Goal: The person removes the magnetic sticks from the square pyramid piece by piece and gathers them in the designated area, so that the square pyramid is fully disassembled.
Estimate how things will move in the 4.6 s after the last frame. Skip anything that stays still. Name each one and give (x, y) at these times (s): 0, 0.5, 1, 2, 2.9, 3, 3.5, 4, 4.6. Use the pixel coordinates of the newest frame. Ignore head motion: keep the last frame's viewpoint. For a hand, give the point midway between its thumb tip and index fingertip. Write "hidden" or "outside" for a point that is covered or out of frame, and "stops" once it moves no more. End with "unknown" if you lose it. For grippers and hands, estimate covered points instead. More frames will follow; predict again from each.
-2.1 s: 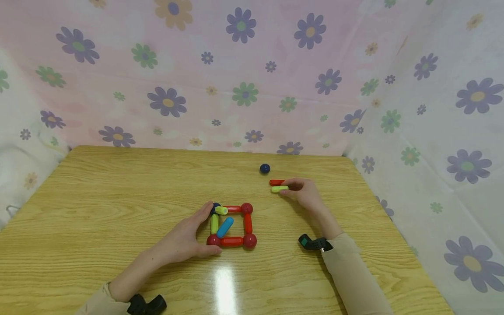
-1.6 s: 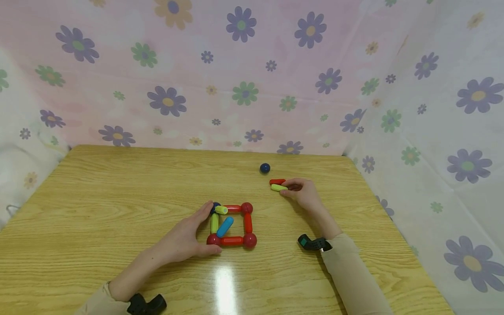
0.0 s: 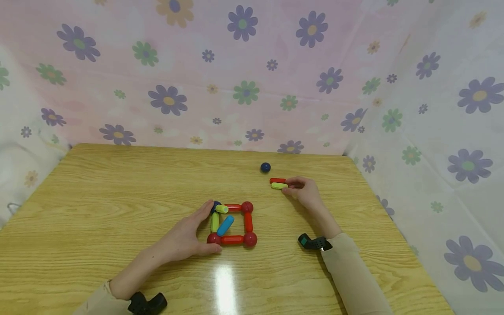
right hand: (289, 186) (291, 182) (269, 184) (224, 209) (227, 207) stops

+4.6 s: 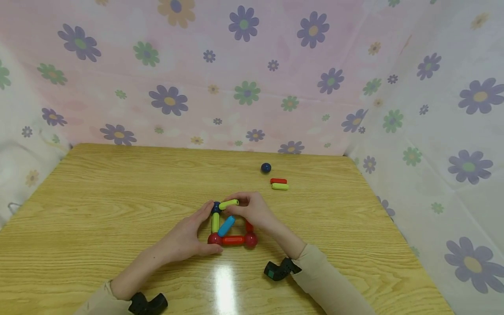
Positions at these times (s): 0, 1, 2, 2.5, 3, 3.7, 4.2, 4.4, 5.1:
yellow-green magnetic stick: (229, 204) (233, 198) (256, 188) (273, 189) (279, 189) stops
right hand: (229, 206) (233, 199) (259, 189) (277, 190) (286, 190) (289, 193) stops

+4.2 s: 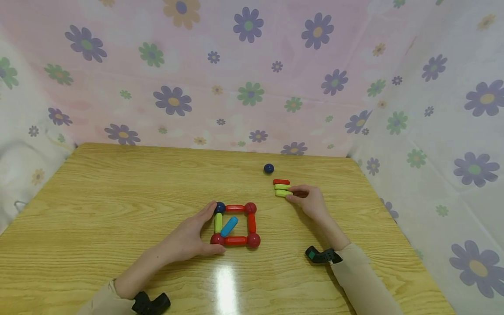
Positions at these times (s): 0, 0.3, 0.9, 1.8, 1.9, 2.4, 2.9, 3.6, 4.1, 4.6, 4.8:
right hand: (293, 194) (293, 194) (294, 192) (256, 196) (248, 200) (235, 217) (228, 228) (228, 234) stops

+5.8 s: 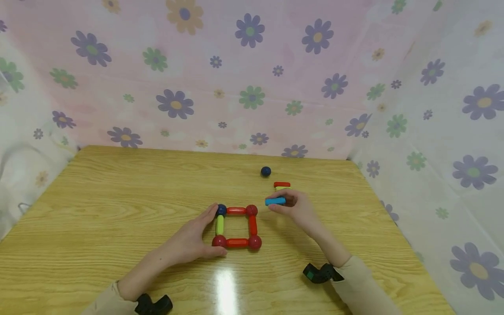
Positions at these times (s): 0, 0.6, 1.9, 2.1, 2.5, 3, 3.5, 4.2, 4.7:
light blue magnetic stick: (276, 201) (287, 196) (286, 202) (286, 202) (286, 200) (286, 199) hidden hidden (288, 199)
right hand: (274, 204) (289, 197) (293, 203) (293, 202) (294, 201) (295, 200) (279, 198) (260, 206) (252, 210)

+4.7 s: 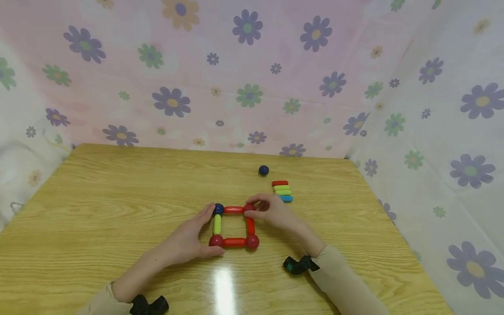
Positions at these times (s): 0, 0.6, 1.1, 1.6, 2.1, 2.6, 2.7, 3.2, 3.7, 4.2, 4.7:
red magnetic ball: (249, 209) (251, 209) (249, 211) (249, 211) (251, 207) (249, 188) (248, 185) (242, 175) stops
right hand: (250, 210) (246, 214) (246, 214) (246, 214) (249, 207) (249, 189) (249, 185) (244, 173) stops

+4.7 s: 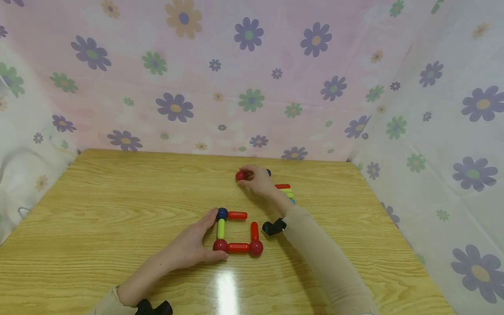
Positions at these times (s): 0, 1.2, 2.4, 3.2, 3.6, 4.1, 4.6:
red magnetic stick: (254, 231) (254, 231) (255, 230) (261, 230) (267, 233) (269, 235) (271, 236)
right hand: (243, 176) (255, 202) (255, 231) (259, 233) (266, 239) stops

